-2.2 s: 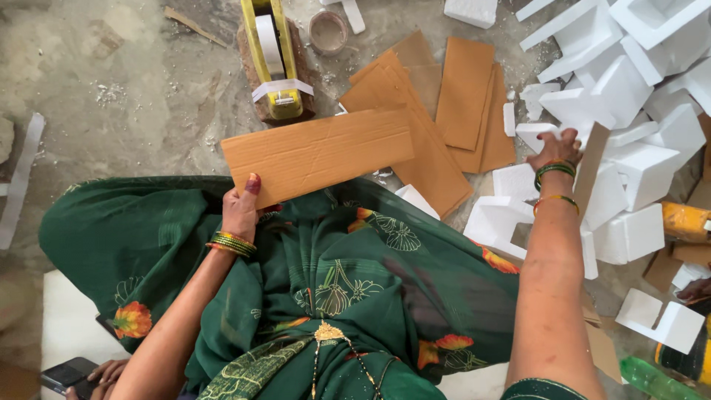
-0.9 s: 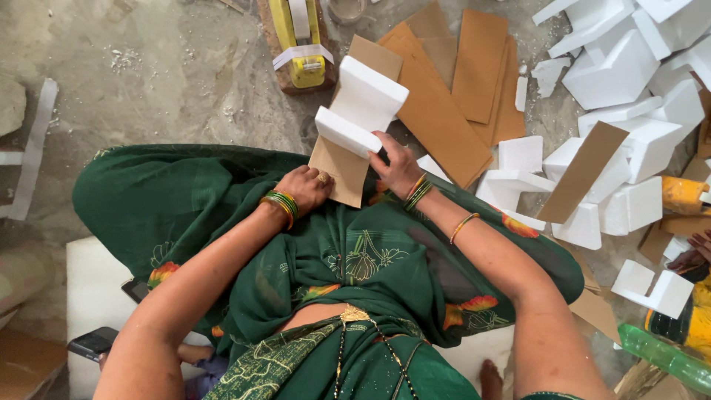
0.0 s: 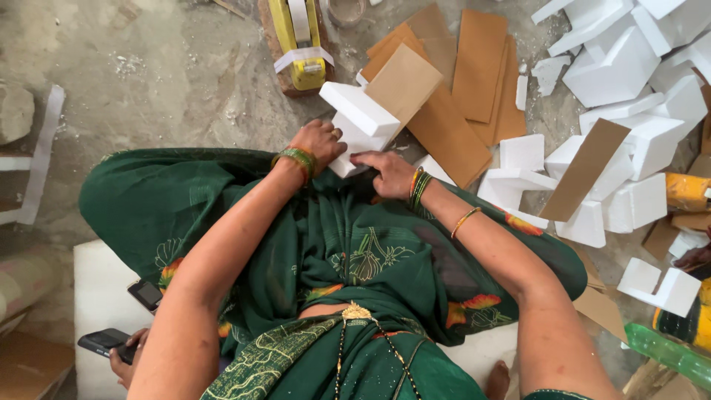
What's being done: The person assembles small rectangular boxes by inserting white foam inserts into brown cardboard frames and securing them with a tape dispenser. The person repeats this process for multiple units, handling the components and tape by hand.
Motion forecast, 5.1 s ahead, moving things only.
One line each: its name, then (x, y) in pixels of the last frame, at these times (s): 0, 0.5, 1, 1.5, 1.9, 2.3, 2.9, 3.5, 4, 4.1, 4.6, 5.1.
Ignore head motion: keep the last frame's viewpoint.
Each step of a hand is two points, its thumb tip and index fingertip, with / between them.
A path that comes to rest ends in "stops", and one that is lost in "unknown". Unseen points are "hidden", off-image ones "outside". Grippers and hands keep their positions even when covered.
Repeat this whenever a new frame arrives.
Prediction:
brown cardboard strip: (394, 91) (400, 93) (403, 89) (327, 101) hidden hidden hidden hidden hidden hidden hidden hidden
U-shaped white foam insert: (358, 126) (362, 138) (365, 139) (329, 134) (307, 120) (306, 113) (311, 111) (312, 110) (303, 114) (300, 114) hidden hidden
brown cardboard strip: (479, 67) (479, 67) (479, 67) (479, 67) (479, 67) (479, 67) (466, 54) (393, 19) (333, 38) (331, 36) (288, 81) (303, 93)
left hand: (333, 153)/(336, 149) (343, 163)/(341, 160) (344, 168)/(342, 165) (336, 164)/(335, 160) (313, 151)/(314, 142) (319, 146)/(319, 133) (314, 139)/(316, 129) (307, 114)/(294, 92) (269, 84)/(264, 65) (272, 83)/(272, 66) (247, 85)/(263, 85) (287, 95)/(282, 95)
right hand: (377, 171)/(358, 160) (420, 72)/(424, 72) (428, 68)/(436, 70) (341, 129)/(338, 107) (314, 100)/(308, 81) (313, 97)/(311, 79) (452, 101)/(492, 88) (405, 65)/(408, 67) (357, 83)/(348, 74) (354, 82)/(348, 76) (332, 114)/(334, 123) (322, 103)/(329, 104)

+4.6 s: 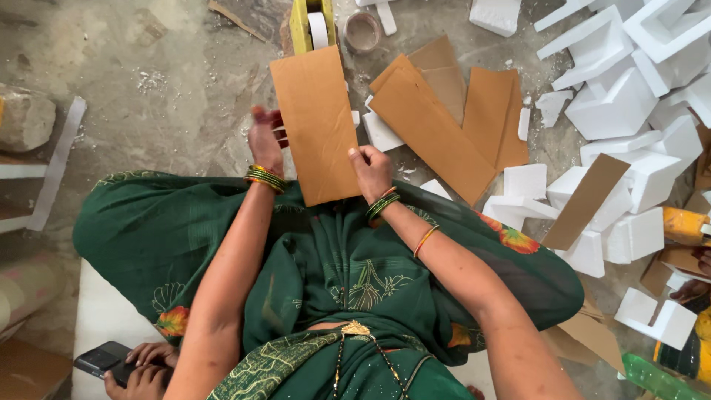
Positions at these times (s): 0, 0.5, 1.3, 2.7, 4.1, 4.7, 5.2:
brown cardboard strip: hidden hidden hidden hidden (314, 221) (344, 201) (327, 263)
U-shaped white foam insert: hidden hidden (300, 173) (332, 153) (330, 170) (388, 113) (334, 192)
brown cardboard strip: (317, 126) (328, 133) (335, 143) (333, 148) (334, 179) (392, 125) (328, 201)
left hand: (267, 115)/(283, 116) (306, 127)/(301, 127) (308, 143)/(298, 141) (304, 155)/(294, 143) (305, 156)/(304, 122) (271, 108)/(201, 9) (319, 178)/(313, 156)
right hand: (350, 149)/(352, 157) (339, 136)/(346, 136) (344, 138)/(347, 136) (337, 161)/(350, 142) (340, 152)/(338, 131) (392, 109)/(391, 89) (358, 187)/(352, 140)

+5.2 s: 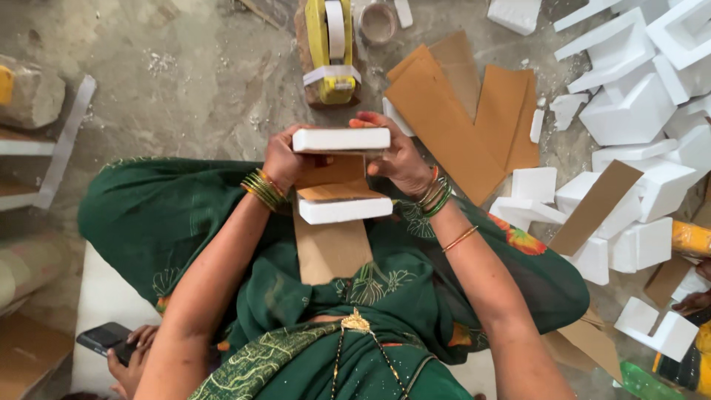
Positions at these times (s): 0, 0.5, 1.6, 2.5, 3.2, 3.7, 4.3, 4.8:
brown cardboard strip: (332, 244) (324, 197) (329, 193) (334, 201) (325, 203) (382, 93) (318, 214) (325, 202)
U-shaped white foam insert: (342, 173) (334, 144) (337, 143) (335, 150) (332, 148) (386, 146) (330, 148) (328, 147)
brown cardboard strip: (337, 176) (335, 146) (334, 145) (333, 153) (331, 150) (384, 159) (329, 160) (329, 150)
left hand: (328, 159)/(323, 137) (326, 132)/(296, 96) (317, 130)/(314, 119) (306, 136)/(297, 132) (307, 132)/(308, 93) (334, 151)/(294, 46) (342, 130)/(307, 77) (334, 130)/(319, 114)
right hand: (367, 168)/(364, 120) (347, 133)/(350, 117) (350, 133)/(356, 127) (353, 138)/(361, 130) (349, 145)/(367, 118) (395, 110)/(401, 88) (343, 132)/(337, 116) (346, 124)/(345, 114)

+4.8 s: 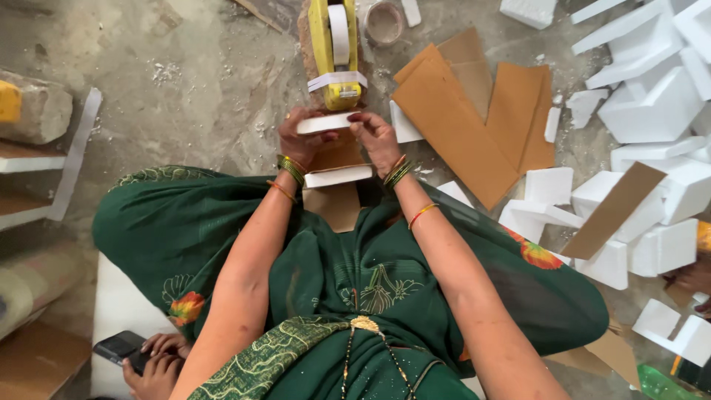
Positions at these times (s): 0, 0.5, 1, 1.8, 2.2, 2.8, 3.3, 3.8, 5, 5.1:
U-shaped white foam insert: (334, 149) (340, 151) (339, 152) (344, 144) (341, 143) (339, 147) (335, 151) (340, 159) (354, 156) (352, 157)
brown cardboard strip: (336, 152) (341, 153) (341, 155) (346, 150) (345, 148) (342, 155) (338, 159) (345, 164) (350, 157) (349, 158)
left hand: (340, 132)/(325, 116) (337, 126)/(322, 119) (330, 122)/(321, 120) (330, 130)/(335, 110) (328, 128)/(338, 106) (330, 129)/(340, 111) (344, 140)/(328, 112) (347, 144)/(335, 118) stops
right hand: (353, 126)/(351, 116) (351, 125)/(363, 105) (355, 136)/(364, 113) (359, 131)/(364, 106) (366, 132)/(359, 107) (354, 143)/(355, 136) (350, 144)/(363, 136) (347, 112)/(349, 111) (388, 119)/(384, 115) (379, 90)/(377, 85)

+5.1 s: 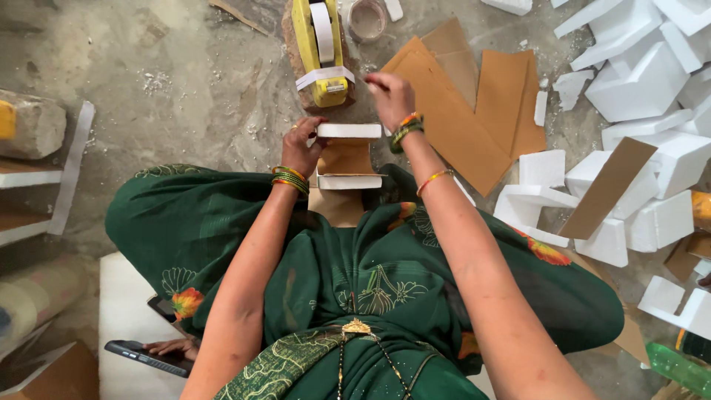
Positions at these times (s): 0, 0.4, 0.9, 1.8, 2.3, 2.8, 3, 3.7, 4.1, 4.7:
brown cardboard strip: (337, 206) (339, 205) (341, 209) (347, 203) (343, 208) (345, 125) (386, 118) (388, 97) (353, 103) (364, 138)
U-shaped white foam insert: (349, 156) (347, 156) (349, 157) (354, 162) (350, 167) (361, 166) (369, 162) (390, 164) (354, 191) (363, 197)
brown cardboard strip: (345, 157) (341, 163) (334, 166) (351, 164) (349, 169) (361, 174) (367, 173) (389, 185) (357, 199) (359, 207)
left hand: (327, 138)/(326, 118) (323, 138)/(324, 117) (335, 142)/(331, 119) (340, 143)/(326, 120) (336, 153)/(331, 126) (340, 163)/(308, 132) (347, 162)/(326, 149) (377, 169)/(359, 64) (337, 162)/(337, 124) (340, 149)/(342, 130)
right hand: (372, 87)/(370, 82) (335, 139)/(336, 135) (336, 153)/(340, 152) (338, 113)/(342, 113) (332, 117)/(336, 117) (370, 161)/(377, 130) (390, 165)/(401, 136) (404, 138)/(434, 89) (378, 172)/(387, 129) (379, 162)/(389, 128)

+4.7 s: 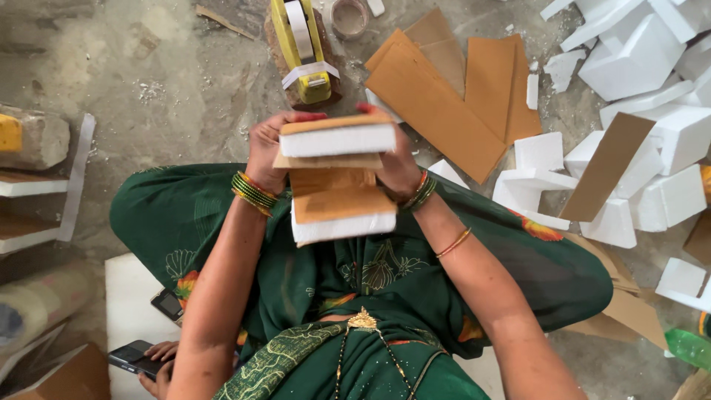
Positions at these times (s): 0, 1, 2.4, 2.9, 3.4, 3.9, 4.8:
brown cardboard strip: (336, 122) (315, 116) hidden hidden hidden hidden hidden
U-shaped white foam insert: (340, 180) (322, 154) (323, 149) (322, 150) (325, 152) (324, 148) (330, 152)
brown cardboard strip: (337, 190) (323, 161) (329, 152) (327, 160) (335, 159) (333, 151) (336, 156)
left hand: (313, 134)/(314, 116) (316, 130)/(302, 112) (318, 131)/(320, 118) (321, 131)/(319, 109) (332, 142)/(318, 114) (327, 132)/(314, 111) (318, 132)/(316, 107)
right hand: (353, 146)/(360, 111) (318, 144)/(328, 113) (312, 86)/(315, 89) (330, 153)/(329, 147) (337, 144)/(335, 140) (351, 125)/(357, 124) (341, 138)/(333, 117)

